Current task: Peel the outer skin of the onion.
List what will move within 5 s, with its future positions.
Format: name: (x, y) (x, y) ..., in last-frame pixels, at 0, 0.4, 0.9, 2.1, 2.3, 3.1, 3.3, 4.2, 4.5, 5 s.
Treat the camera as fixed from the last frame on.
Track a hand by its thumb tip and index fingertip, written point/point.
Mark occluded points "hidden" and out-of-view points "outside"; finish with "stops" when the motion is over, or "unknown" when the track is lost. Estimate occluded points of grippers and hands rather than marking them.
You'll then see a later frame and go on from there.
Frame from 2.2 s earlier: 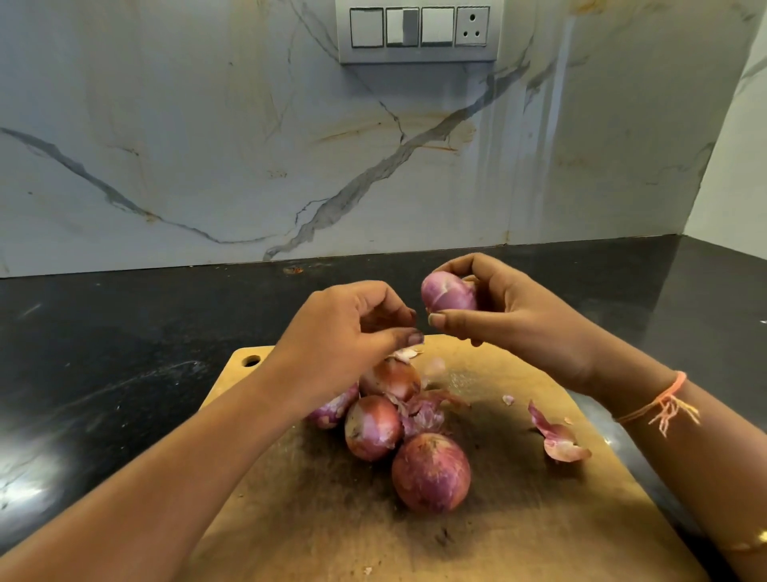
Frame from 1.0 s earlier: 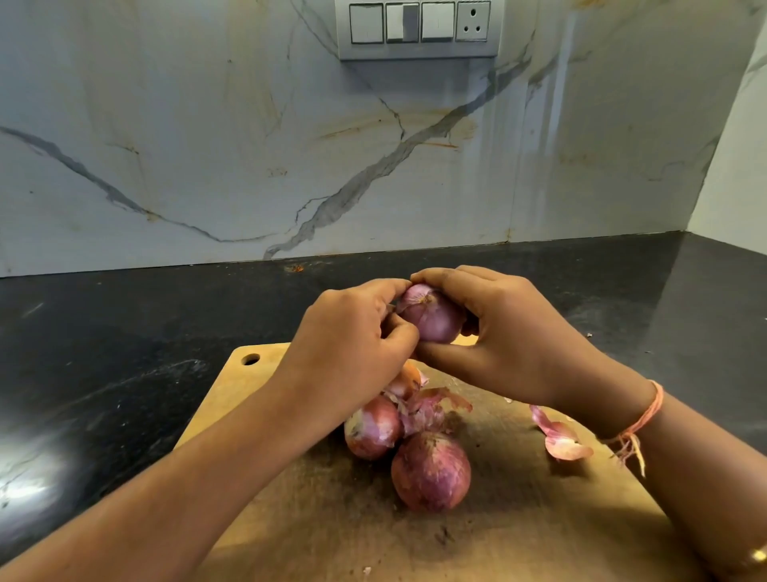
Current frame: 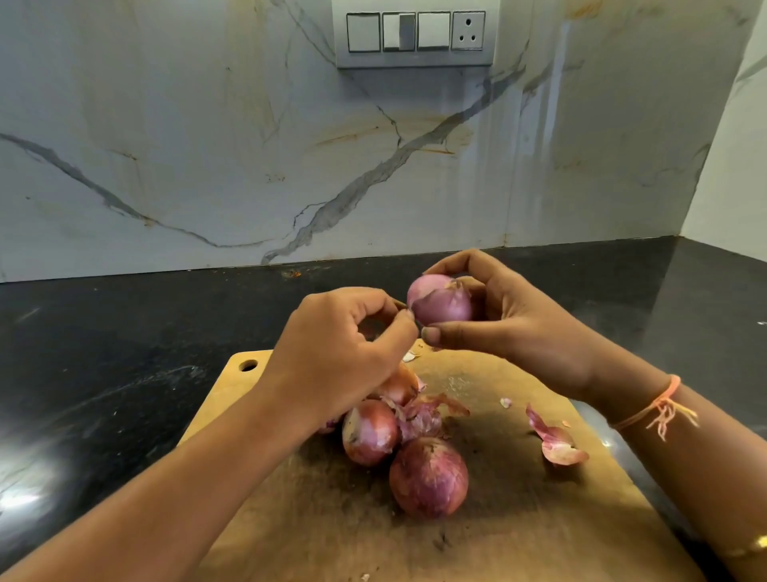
small purple onion: (439, 301) (433, 321) (433, 322) (437, 292) (437, 294) (443, 308) (438, 312) (425, 306) (441, 302) (455, 287)
narrow pale onion peel: hidden hidden hidden (386, 292) (386, 293) (418, 360) stops
broad translucent onion peel: hidden hidden hidden hidden hidden hidden hidden (379, 292) (363, 283) (433, 401)
left hand: (416, 310)/(420, 330) (423, 320)/(418, 298) (419, 312)/(411, 311) (365, 284)/(367, 284) (362, 278)/(365, 280) (419, 301)/(425, 279) (418, 307)/(419, 281) (360, 267)/(377, 277) (344, 262)/(354, 265) (426, 362)/(437, 361)
right hand: (429, 340)/(422, 281) (415, 367)/(407, 299) (412, 368)/(405, 303) (423, 350)/(419, 271) (452, 344)/(415, 268) (451, 345)/(419, 291) (441, 350)/(410, 294) (446, 344)/(401, 275) (466, 326)/(420, 275) (470, 304)/(430, 261)

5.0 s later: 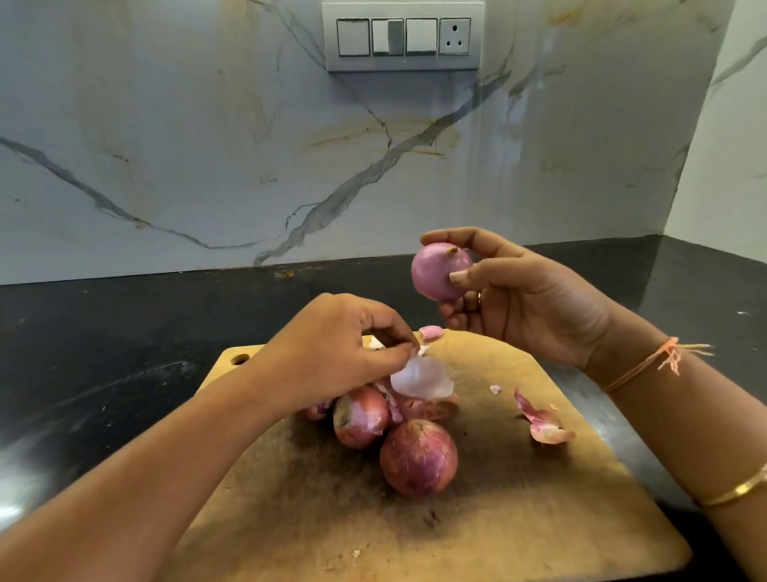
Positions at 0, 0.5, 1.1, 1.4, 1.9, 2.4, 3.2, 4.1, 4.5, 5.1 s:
small purple onion: (442, 271) (424, 294) (422, 294) (420, 292) (420, 297) (436, 291) (432, 286) (407, 283) (417, 270) (432, 266)
left hand: (416, 347)/(427, 346) (409, 286)/(413, 251) (394, 286)/(401, 274) (393, 280)/(406, 269) (393, 275)/(409, 272) (406, 270)/(416, 265) (427, 278)/(416, 268) (388, 261)/(383, 267) (384, 266)/(389, 265) (409, 277)/(389, 282)
right hand: (457, 286)/(419, 247) (421, 313)/(402, 281) (395, 316)/(402, 280) (398, 314)/(398, 279) (420, 300)/(390, 286) (440, 276)/(411, 284) (433, 259)/(399, 287) (402, 255)/(391, 253) (424, 247)/(406, 243) (434, 262)/(411, 246)

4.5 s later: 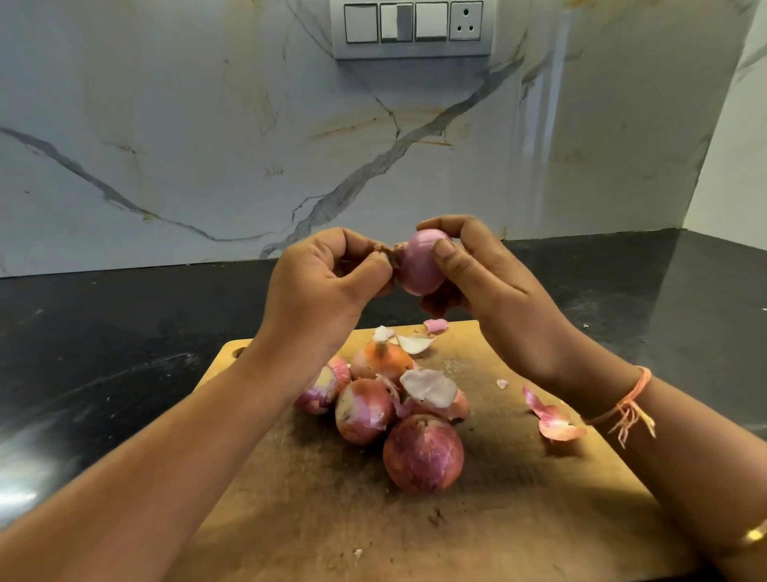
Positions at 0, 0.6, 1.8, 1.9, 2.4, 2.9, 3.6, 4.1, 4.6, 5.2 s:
small purple onion: (424, 262) (439, 257) (440, 265) (444, 266) (469, 260) (441, 280) (448, 274) (448, 284) (450, 270) (439, 275)
left hand: (390, 257)/(394, 256) (416, 268)/(394, 274) (405, 259)/(414, 260) (398, 259)/(407, 256) (385, 263)/(394, 250) (418, 274)/(427, 250) (394, 259)/(405, 253) (417, 276)/(424, 274) (389, 255)/(394, 261) (423, 268)/(426, 259)
right hand: (431, 237)/(412, 233) (442, 253)/(418, 236) (437, 254)/(425, 246) (435, 253)/(425, 249) (475, 245)/(441, 251) (420, 291)/(407, 267) (425, 278)/(415, 264) (433, 274)/(411, 277) (442, 266)/(418, 260) (418, 283)/(411, 258)

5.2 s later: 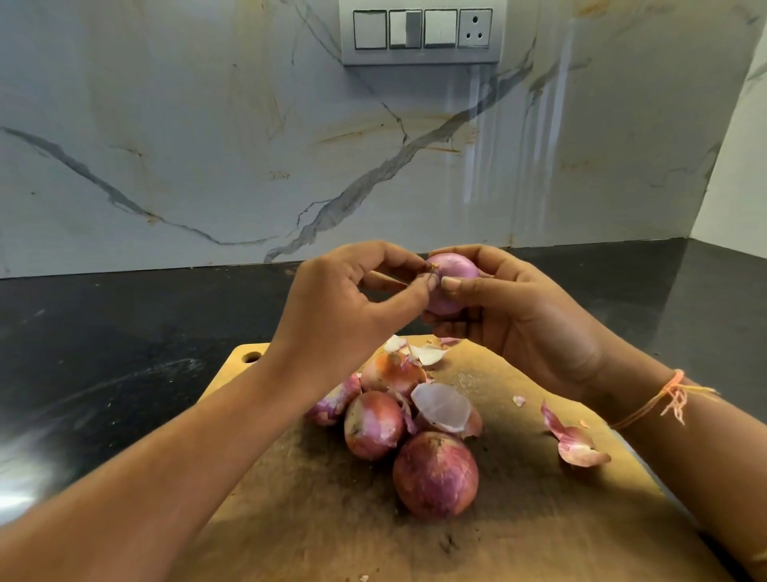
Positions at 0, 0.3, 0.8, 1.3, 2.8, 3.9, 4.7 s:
small purple onion: (451, 283) (449, 282) (436, 280) (449, 276) (463, 291) (439, 297) (450, 300)
left hand: (435, 276)/(438, 267) (424, 279)/(428, 274) (405, 274)/(406, 275) (411, 266)/(427, 257) (407, 279)/(410, 274) (421, 288)/(415, 282) (397, 288)/(414, 292)
right hand: (430, 292)/(421, 266) (439, 297)/(426, 261) (428, 305)/(417, 257) (449, 280)/(420, 259) (477, 291)/(431, 299) (435, 298)/(405, 284) (447, 291)/(413, 300)

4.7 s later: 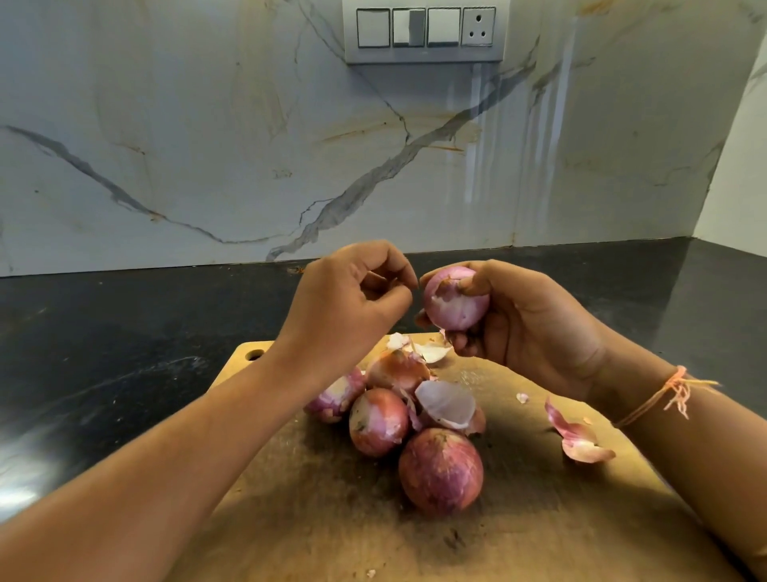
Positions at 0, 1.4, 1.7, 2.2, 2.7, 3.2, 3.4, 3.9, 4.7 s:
small purple onion: (455, 298) (459, 285) (458, 284) (470, 285) (476, 282) (471, 292) (468, 294) (467, 299) (477, 305)
left hand: (402, 286)/(419, 289) (438, 283)/(442, 279) (424, 281)/(430, 283) (414, 277)/(417, 278) (410, 275)/(399, 286) (446, 282)/(455, 270) (440, 289)/(449, 283) (428, 287)/(435, 280) (407, 275)/(410, 274)
right hand: (452, 289)/(418, 298) (440, 313)/(421, 277) (437, 308)/(421, 281) (477, 273)/(450, 313) (489, 270)/(424, 299) (476, 286)/(440, 306) (469, 293)/(431, 304) (469, 289)/(442, 314) (463, 266)/(455, 350)

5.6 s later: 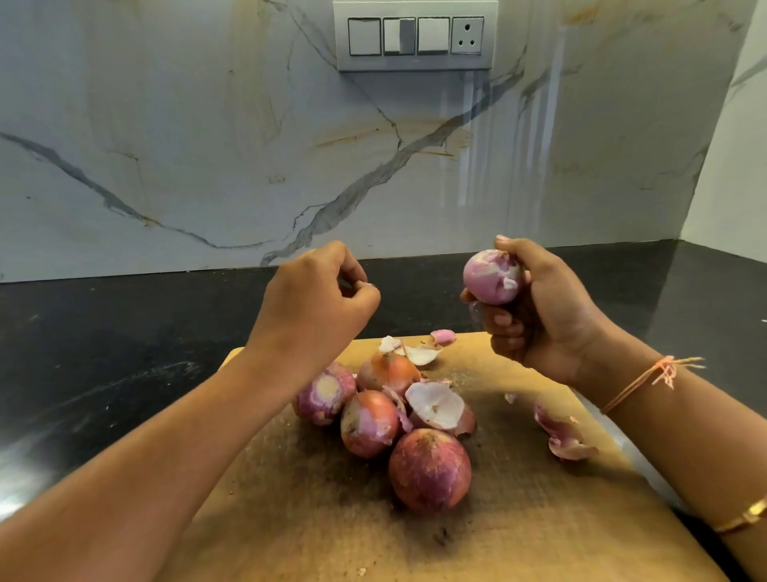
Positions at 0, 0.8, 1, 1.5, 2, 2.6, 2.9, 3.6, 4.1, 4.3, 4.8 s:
small purple onion: (494, 277) (434, 292) (427, 293) (429, 291) (437, 287) (434, 295) (432, 296) (427, 289) (425, 290) (429, 288) (439, 283)
left hand: (371, 279)/(367, 279) (422, 298)/(424, 305) (413, 298)/(421, 300) (390, 286)/(408, 289) (406, 273)/(412, 266) (416, 288)/(415, 283) (406, 291)/(405, 294) (427, 293)/(424, 293) (406, 295)/(422, 286) (387, 293)/(415, 276) (396, 285)/(411, 288)
right hand: (491, 239)/(460, 301) (442, 262)/(405, 286) (434, 275)/(411, 284) (436, 260)/(408, 283) (448, 255)/(412, 278) (436, 268)/(415, 285) (434, 268)/(422, 285) (439, 272)/(403, 272) (426, 291)/(405, 280) (434, 277)/(410, 277) (439, 271)/(425, 272)

